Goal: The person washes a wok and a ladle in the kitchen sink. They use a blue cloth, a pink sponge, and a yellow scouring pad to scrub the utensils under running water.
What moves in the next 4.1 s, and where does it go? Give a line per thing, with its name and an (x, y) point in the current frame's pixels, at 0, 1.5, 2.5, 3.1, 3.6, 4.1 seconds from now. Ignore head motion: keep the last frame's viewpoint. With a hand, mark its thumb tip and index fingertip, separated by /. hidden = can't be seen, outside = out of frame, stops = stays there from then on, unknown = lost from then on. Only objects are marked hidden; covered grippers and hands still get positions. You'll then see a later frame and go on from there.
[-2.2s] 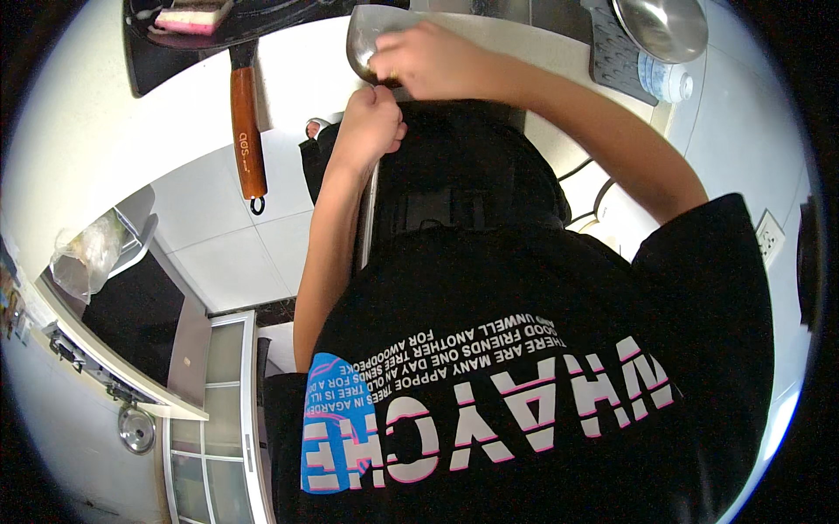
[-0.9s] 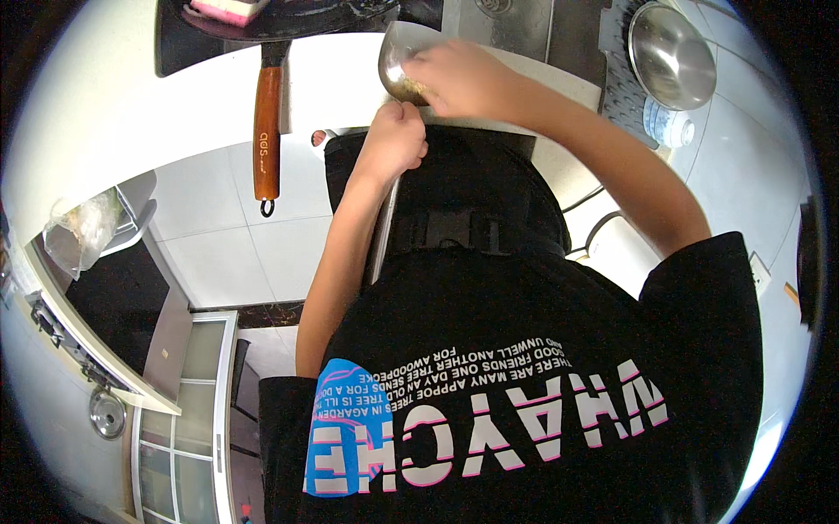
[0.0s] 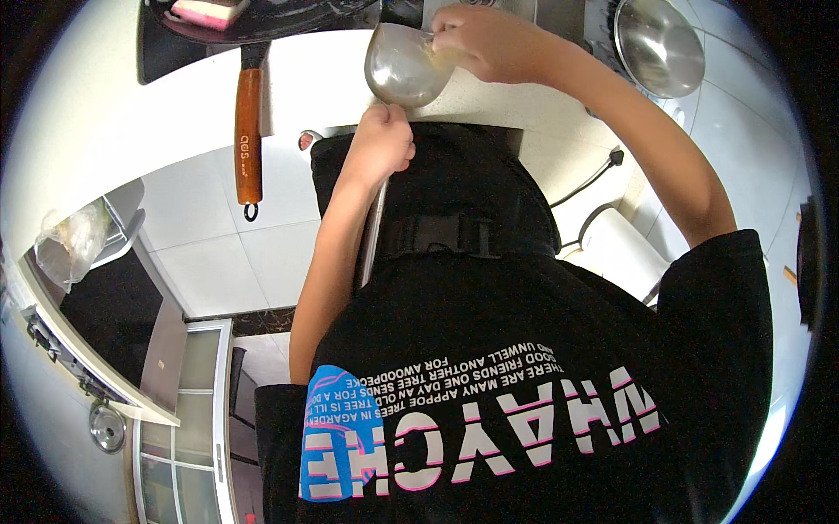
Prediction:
metal spatula with wooden grip: (404, 68) (404, 63) (420, 45) (366, 41) (358, 114) (343, 126)
yellow scouring pad: (440, 55) (400, 96) (520, 87) (491, 45) (428, 50) (356, 73)
left hand: (402, 104)/(407, 124) (410, 108)/(414, 131) (382, 92)/(390, 112) (347, 96)/(347, 133) (337, 159)/(347, 169) (346, 162)/(348, 173)
right hand: (446, 59)/(442, 47) (418, 105)/(416, 94) (526, 74)/(523, 72) (500, 32)/(499, 19) (423, 55)/(434, 32) (368, 81)/(368, 69)

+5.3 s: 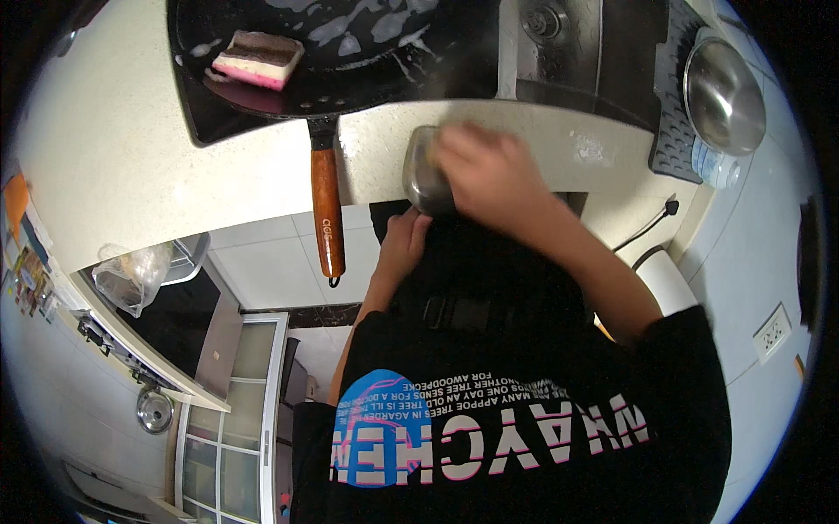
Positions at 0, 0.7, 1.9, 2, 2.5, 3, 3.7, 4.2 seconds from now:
metal spatula with wooden grip: (427, 176) (426, 176) (475, 179) (474, 180) (468, 159) (446, 150) (457, 161) (440, 142)
yellow scouring pad: (435, 151) hidden (500, 117) (472, 126) (495, 95) (471, 152) (485, 127) (511, 129)
left hand: (425, 211)/(427, 212) (429, 213)/(431, 211) (456, 233)/(435, 240) (458, 222)/(435, 231) (450, 212)/(428, 221) (439, 217)/(419, 218) (442, 215)/(417, 216) (423, 205)/(428, 212)
right hand: (453, 175)/(449, 162) (440, 163)/(439, 159) (499, 130)/(503, 120) (485, 139)/(484, 130) (504, 97)/(499, 87) (489, 163)/(483, 150) (493, 125)/(490, 118) (498, 136)/(500, 121)

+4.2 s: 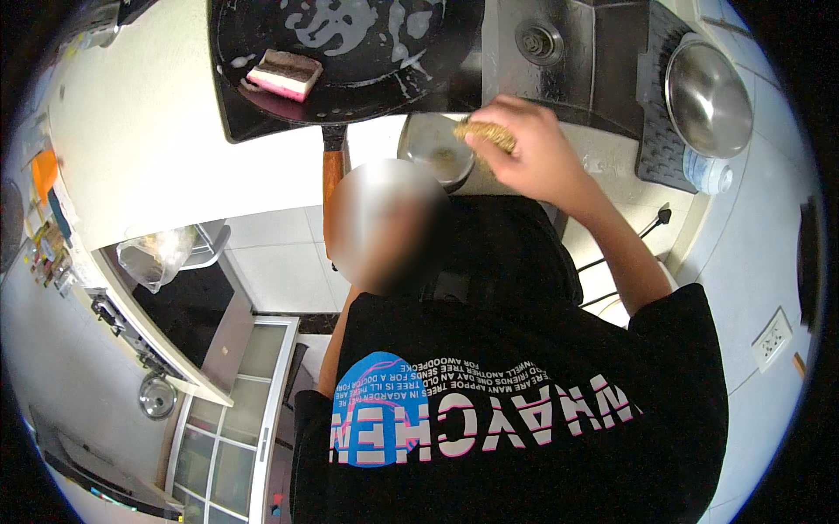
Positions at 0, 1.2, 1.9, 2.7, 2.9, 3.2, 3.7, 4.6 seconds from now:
metal spatula with wooden grip: (435, 151) (478, 168) (475, 170) (477, 157) (461, 152) (441, 161) (445, 150) (449, 157)
yellow scouring pad: (485, 134) (427, 157) (437, 151) (484, 143) (455, 172) (443, 141) (452, 144) (468, 152)
left hand: (418, 205)/(425, 213) (458, 192)/(459, 193) (459, 191)/(460, 191) (449, 197)/(450, 199) (445, 196)/(445, 193) (433, 196)/(430, 199) (434, 195)/(434, 197) (437, 197)/(436, 195)
right hand: (472, 139)/(476, 128) (434, 162)/(429, 149) (444, 154)/(446, 148) (485, 151)/(487, 143) (463, 194)/(458, 186) (446, 156)/(455, 149) (450, 174)/(451, 163) (469, 172)/(467, 168)

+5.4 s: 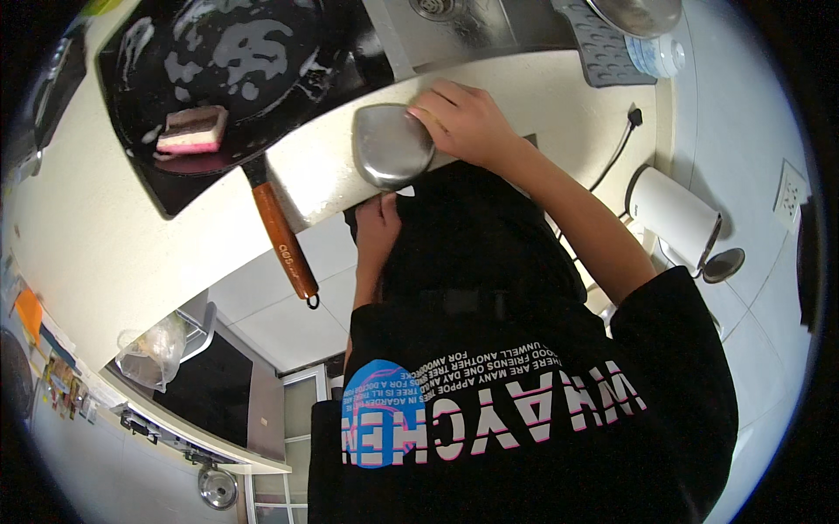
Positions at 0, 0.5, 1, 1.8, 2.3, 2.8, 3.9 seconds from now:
metal spatula with wooden grip: (392, 147) (383, 138) (378, 139) (373, 140) (383, 139) (375, 130) (389, 124)
yellow scouring pad: hidden hidden hidden (391, 176) (376, 197) (372, 150) (373, 190)
right hand: (428, 123)/(430, 119) (429, 139)/(433, 135) (424, 150)/(429, 146) (391, 193)/(396, 192) (383, 209)/(382, 205) (384, 179)/(368, 168) (390, 210)/(380, 196)

